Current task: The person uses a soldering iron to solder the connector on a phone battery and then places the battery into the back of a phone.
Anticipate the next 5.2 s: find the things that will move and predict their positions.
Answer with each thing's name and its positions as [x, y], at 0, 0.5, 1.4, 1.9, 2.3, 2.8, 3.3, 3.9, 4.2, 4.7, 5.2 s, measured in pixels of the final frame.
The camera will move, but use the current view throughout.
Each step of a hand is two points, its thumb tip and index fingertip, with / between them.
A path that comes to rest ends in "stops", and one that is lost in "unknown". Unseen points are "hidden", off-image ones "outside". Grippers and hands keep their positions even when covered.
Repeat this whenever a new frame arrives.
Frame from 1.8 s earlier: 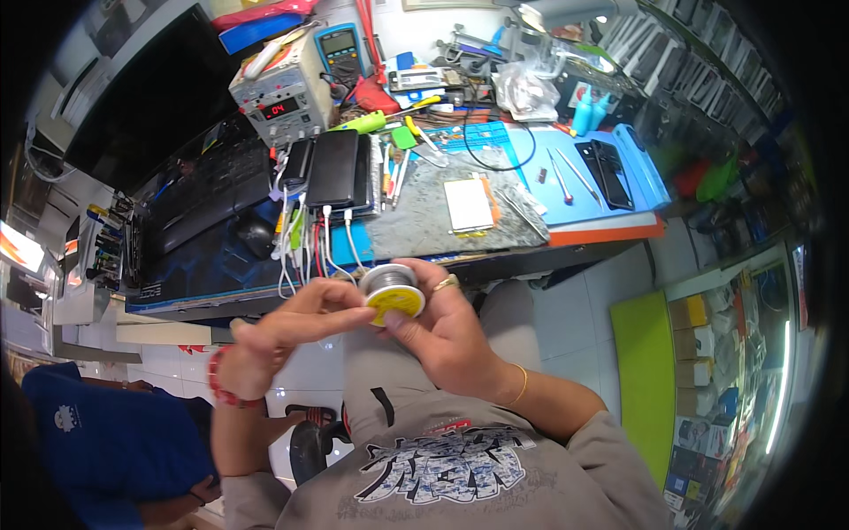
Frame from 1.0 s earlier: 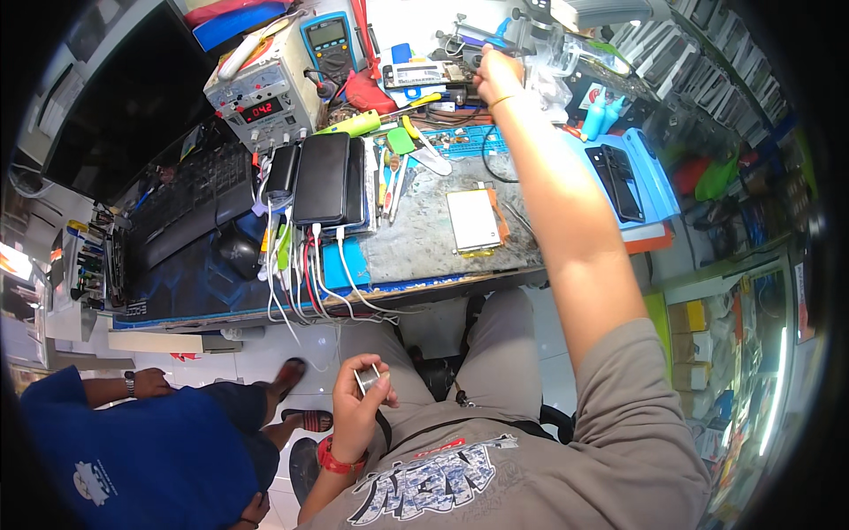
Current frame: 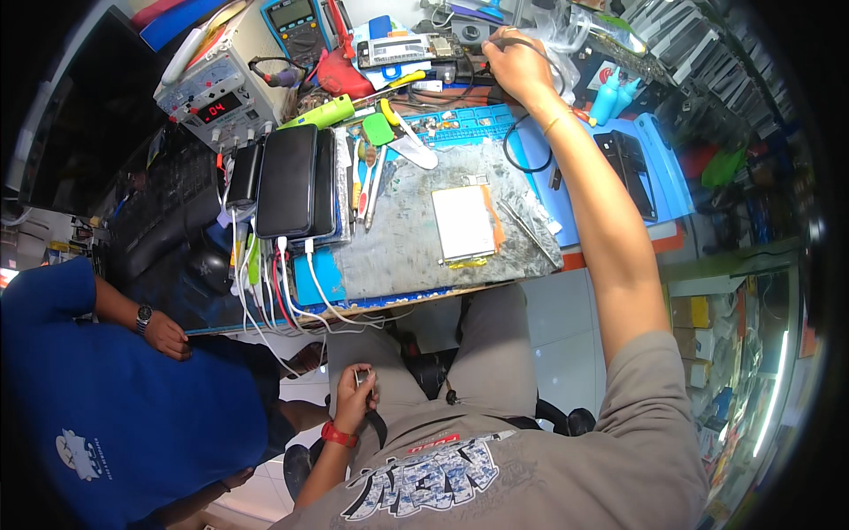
dark gray soldering iron: [515, 42] [515, 36] [513, 31] [509, 40] [553, 43] [607, 71] [537, 53] [520, 33] [532, 33] [520, 36] [529, 35]
right hand: [488, 40]/[493, 40] [487, 37]/[492, 41] [485, 37]/[491, 39] [484, 41]/[491, 42] [591, 58]/[582, 46] [637, 83]/[626, 86] [499, 48]/[511, 55] [480, 35]/[493, 43] [492, 36]/[505, 40] [486, 37]/[496, 40] [488, 35]/[493, 41]

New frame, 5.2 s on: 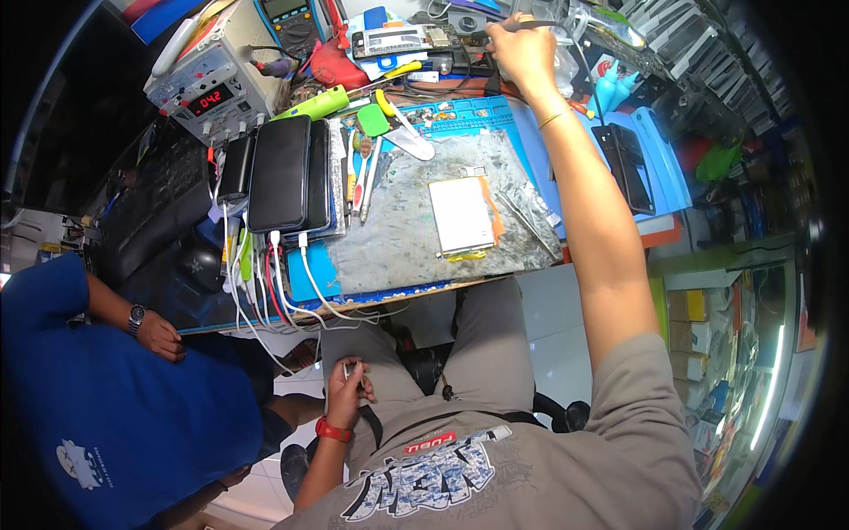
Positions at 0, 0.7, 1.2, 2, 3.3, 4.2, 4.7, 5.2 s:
solder wire spool with yellow label: [350, 371] [356, 370] [393, 372] [456, 351] [418, 274] stops
dark gray soldering iron: [525, 25] [503, 18] [678, 184] [538, 303] [577, 257] [562, 234] [571, 276] [562, 272]
metal tweezers with perforated handle: [528, 225] [528, 225] [528, 225] [528, 225] [522, 228] [528, 191] [532, 203] [532, 203]
left hand: [358, 366]/[359, 361] [363, 365]/[365, 361] [391, 373]/[395, 344] [493, 350]/[485, 328] [433, 277]/[434, 269] stops
right hand: [484, 25]/[488, 31] [478, 25]/[494, 24] [700, 209]/[693, 177] [502, 322]/[516, 318] [562, 251]/[562, 233] [545, 203]/[549, 187] [529, 263]/[540, 260] [526, 256]/[533, 261]

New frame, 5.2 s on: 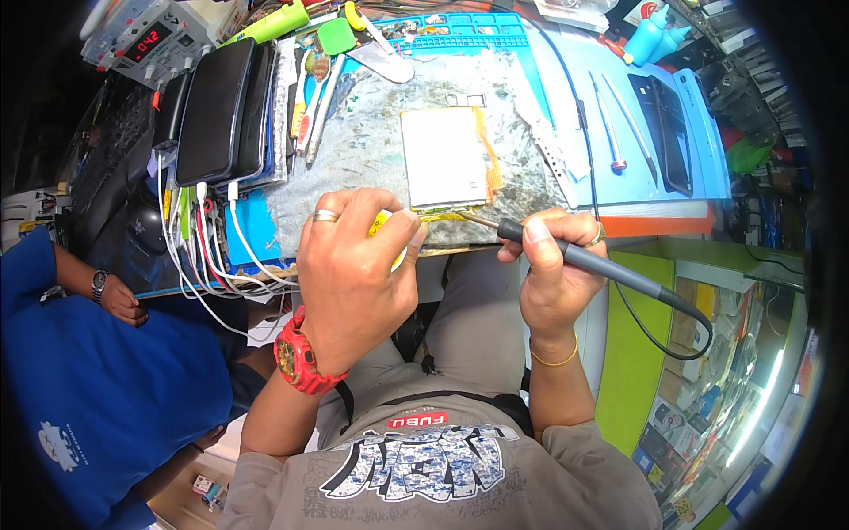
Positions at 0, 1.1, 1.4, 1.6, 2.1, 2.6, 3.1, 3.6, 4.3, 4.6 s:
solder wire spool with yellow label: [386, 233] [389, 232] [389, 232] [389, 232] [389, 232] [387, 232] [399, 253] stops

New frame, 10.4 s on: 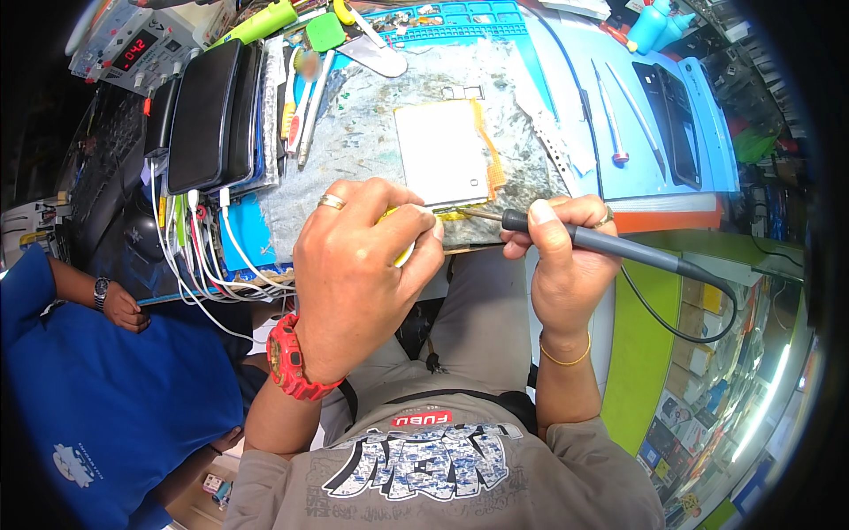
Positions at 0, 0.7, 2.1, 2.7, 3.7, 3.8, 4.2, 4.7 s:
solder wire spool with yellow label: [402, 249] hidden [402, 249] [403, 249] [399, 253] [394, 234] [389, 247] [396, 254]
dark gray soldering iron: [588, 238] [587, 239] [587, 239] [585, 239] [593, 254] [590, 260] [593, 266] [596, 267]
right hand: [538, 208]/[549, 220] [539, 208]/[548, 220] [538, 208]/[549, 220] [533, 210]/[546, 221] [552, 229]/[569, 223] [547, 235]/[564, 227] [549, 244]/[569, 233] [557, 247]/[572, 236]

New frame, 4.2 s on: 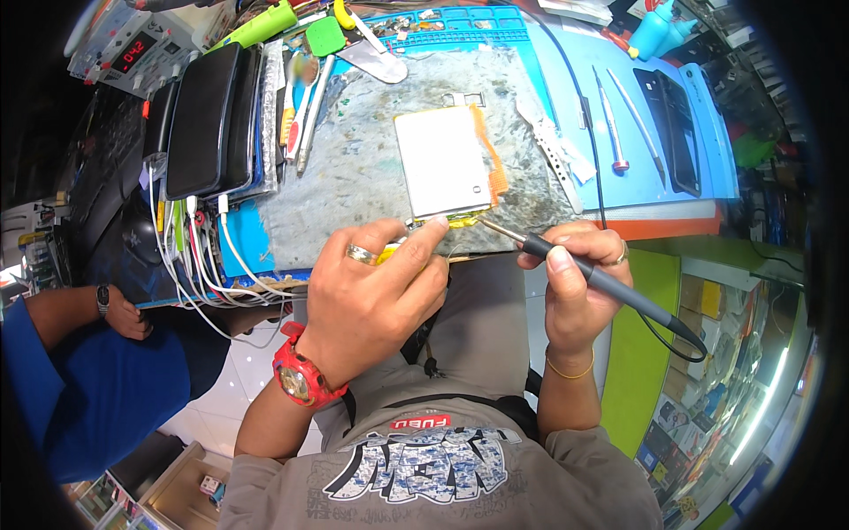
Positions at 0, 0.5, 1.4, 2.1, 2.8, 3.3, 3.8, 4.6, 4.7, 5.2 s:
solder wire spool with yellow label: [389, 254] [396, 262] [406, 267] stops
dark gray soldering iron: [592, 276] [595, 276] [587, 306] [615, 281] [605, 279] [613, 277] [602, 288] [608, 278] stops
right hand: [548, 253]/[568, 242] [556, 256]/[572, 245] [550, 276]/[568, 265] [577, 246]/[582, 249] [558, 243]/[568, 249] [565, 243]/[577, 248] [547, 249]/[568, 250] [563, 249]/[577, 245] stops

